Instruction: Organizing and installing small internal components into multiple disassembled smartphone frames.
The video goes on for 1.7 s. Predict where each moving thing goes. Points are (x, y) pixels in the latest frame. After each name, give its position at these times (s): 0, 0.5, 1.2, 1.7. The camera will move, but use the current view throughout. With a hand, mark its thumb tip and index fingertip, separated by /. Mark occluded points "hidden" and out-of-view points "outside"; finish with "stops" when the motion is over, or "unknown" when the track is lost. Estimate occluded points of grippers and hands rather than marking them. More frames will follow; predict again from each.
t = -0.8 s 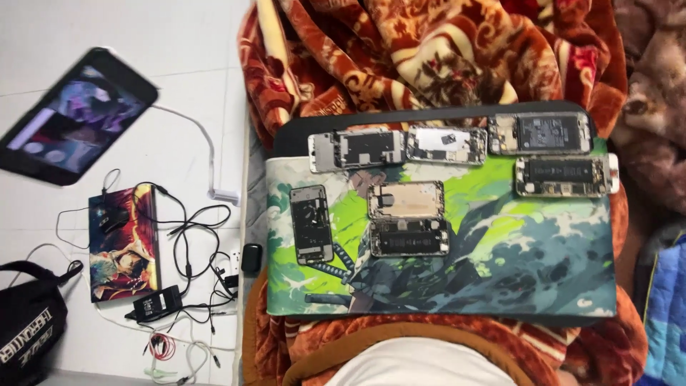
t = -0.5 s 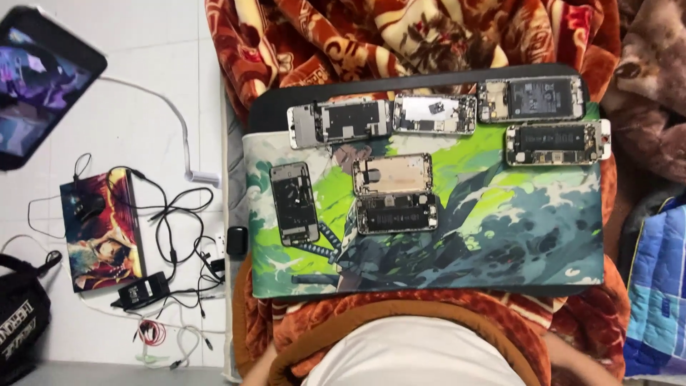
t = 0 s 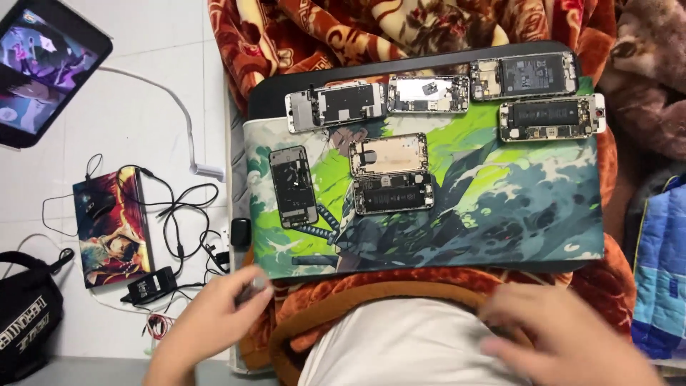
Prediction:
small silver screwdriver: (251, 289) (336, 222) (331, 247) hidden
left hand: (265, 298)/(263, 303) (338, 214)/(357, 218) (346, 237)/(343, 232) (348, 241)/(342, 234)
right hand: (491, 350)/(485, 325) (542, 366)/(543, 365) (453, 227)/(466, 236) (450, 179)/(454, 186)

